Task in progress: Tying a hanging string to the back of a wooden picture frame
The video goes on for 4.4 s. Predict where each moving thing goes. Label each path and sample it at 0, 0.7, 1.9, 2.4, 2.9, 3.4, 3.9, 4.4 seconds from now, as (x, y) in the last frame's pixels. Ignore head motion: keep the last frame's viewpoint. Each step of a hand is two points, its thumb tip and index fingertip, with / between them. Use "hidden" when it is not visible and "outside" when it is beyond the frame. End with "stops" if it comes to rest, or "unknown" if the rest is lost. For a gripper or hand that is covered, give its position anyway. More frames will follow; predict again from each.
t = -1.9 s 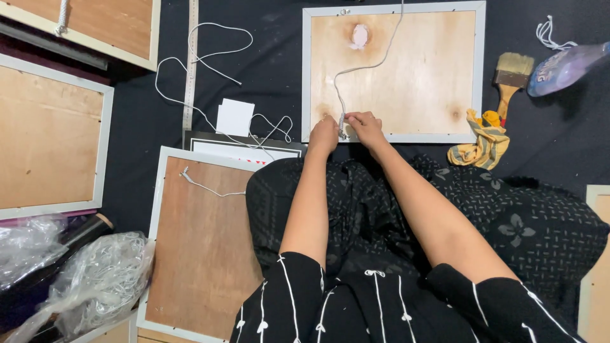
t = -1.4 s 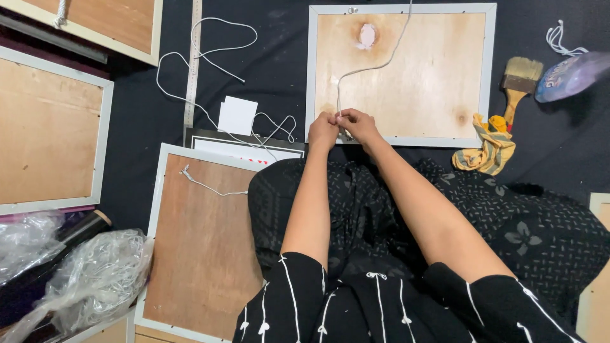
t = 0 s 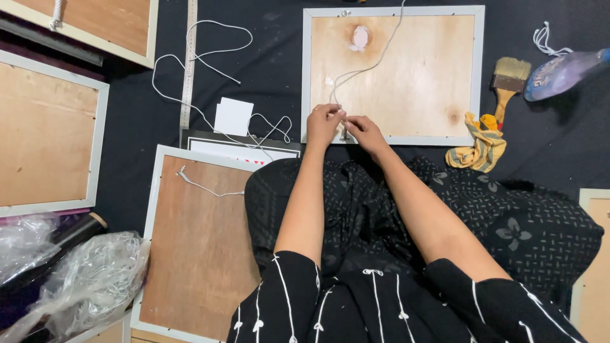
white picture frame with stained plywood back: (393, 75) (393, 75) (391, 77) (391, 79) (391, 79) (400, 85) (392, 96) (409, 103)
white hanging string: (360, 71) (360, 71) (382, 78) stops
yellow striped cloth: (479, 147) (479, 147) (479, 147) (511, 151) (527, 155) stops
left hand: (344, 112)/(340, 108) (345, 135)/(343, 133) (321, 127)/(301, 118) (316, 131)/(297, 122) (318, 125)/(296, 117) (347, 115)/(328, 109) (341, 129)/(323, 122) (366, 138)/(340, 133)
right hand: (344, 122)/(343, 118) (349, 117)/(347, 118) (456, 124)/(455, 120) (480, 125)/(493, 128) (465, 130)/(476, 129) (481, 126)/(495, 126) (471, 136)/(493, 132) (448, 157)/(421, 160)

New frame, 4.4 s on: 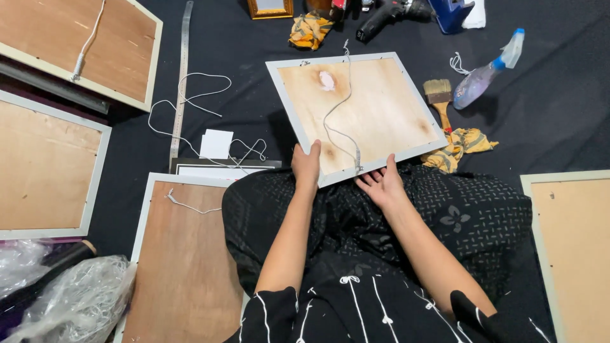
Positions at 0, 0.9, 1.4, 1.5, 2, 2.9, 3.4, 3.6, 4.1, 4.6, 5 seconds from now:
white picture frame with stained plywood back: (355, 114) (371, 128) (361, 135) (358, 136) (315, 122) (287, 117) (308, 109) (322, 101) (336, 101) (337, 100) (324, 104)
left hand: (319, 140)/(301, 143) (300, 75)/(290, 69) (329, 80)/(317, 89) (326, 80)/(313, 92) (256, 120)/(248, 124) (254, 138)/(251, 143) (297, 138)/(293, 142) (327, 133)/(321, 138) (324, 131)/(300, 129) (313, 129)/(303, 134) (303, 140)/(297, 145)
right hand: (390, 151)/(374, 161) (387, 167)/(385, 175) (386, 174)/(384, 173) (387, 173)/(384, 171) (360, 145)/(369, 147) (343, 113)/(357, 102) (394, 128)/(408, 128) (386, 138)/(394, 142) (402, 139)/(404, 136) (405, 129)/(403, 136) (393, 120)/(394, 126)

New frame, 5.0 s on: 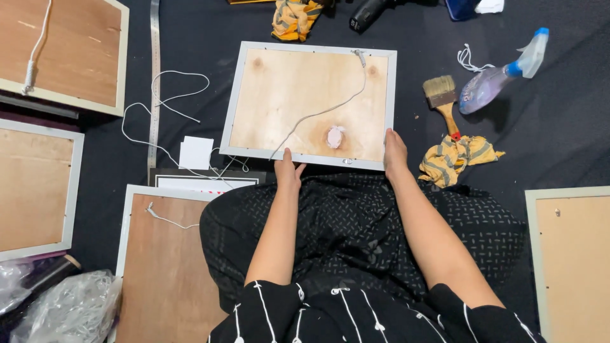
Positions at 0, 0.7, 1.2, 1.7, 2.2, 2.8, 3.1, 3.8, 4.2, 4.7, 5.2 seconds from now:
white hanging string: (319, 113) (322, 116) (311, 116) (335, 108) (331, 116) (346, 109) (345, 109) stops
left hand: (287, 146)/(282, 150) (286, 152)/(283, 155) (267, 141)/(266, 145) (321, 127)/(324, 124) (296, 102)/(296, 100) (341, 162)/(347, 154) (344, 160)/(346, 157) (344, 161)/(343, 155) (348, 163)/(347, 155) (342, 159)/(343, 154) (340, 163)/(342, 162)
right hand: (388, 126)/(390, 129) (386, 139)/(395, 138) (351, 154)/(351, 150) (331, 157)/(335, 135) (363, 151)/(360, 156) (369, 129)/(369, 128) (359, 145)/(359, 144) (352, 160)/(351, 157) stops

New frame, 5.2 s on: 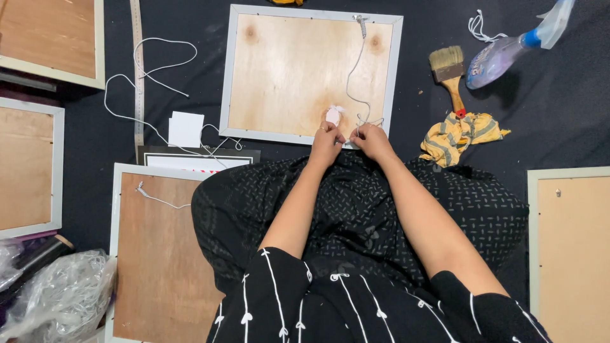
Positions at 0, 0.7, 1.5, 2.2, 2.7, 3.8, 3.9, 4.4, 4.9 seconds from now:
left hand: (340, 144)/(342, 142) (344, 143)/(342, 141) (345, 147)/(353, 131) (347, 135)/(349, 131) (349, 134)/(351, 125) (355, 119)/(351, 116) (353, 117)/(349, 116) (351, 117)/(349, 115) (348, 116)/(346, 114)
right hand: (350, 139)/(351, 138) (347, 141)/(349, 139) (366, 102)/(363, 108) (358, 119)/(351, 105) (357, 124)/(362, 127) (355, 115)/(350, 114) (356, 112)/(352, 111) (369, 106)/(370, 105) (352, 116)/(353, 113)

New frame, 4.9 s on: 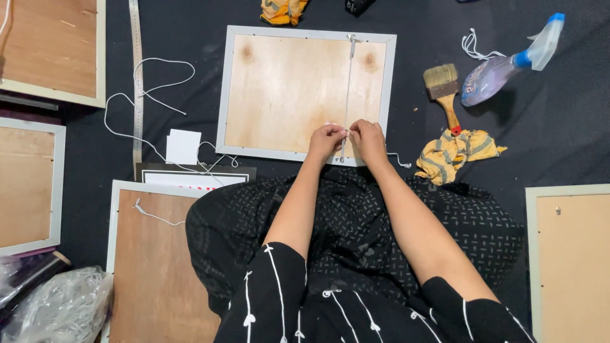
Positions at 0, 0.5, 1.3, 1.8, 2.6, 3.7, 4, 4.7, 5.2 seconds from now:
right hand: (351, 133)/(352, 129) (351, 133)/(351, 130) (343, 139)/(340, 136) (342, 140)/(345, 138) (375, 107)/(376, 116) (346, 138)/(349, 136) (343, 133)/(347, 132) (346, 136)/(347, 136) (338, 145)/(340, 138)

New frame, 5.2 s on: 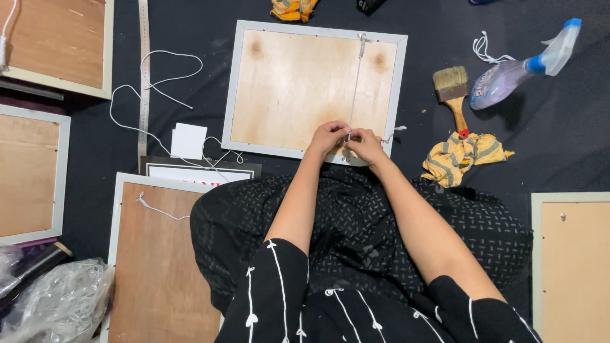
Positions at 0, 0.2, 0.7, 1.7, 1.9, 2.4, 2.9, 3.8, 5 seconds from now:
right hand: (343, 144)/(345, 137) (337, 147)/(346, 142) (353, 133)/(355, 135) (360, 123)/(368, 130) (359, 123)/(370, 133) (348, 134)/(349, 130) (348, 133)/(353, 131) (339, 143)/(345, 142) (349, 126)/(350, 132)

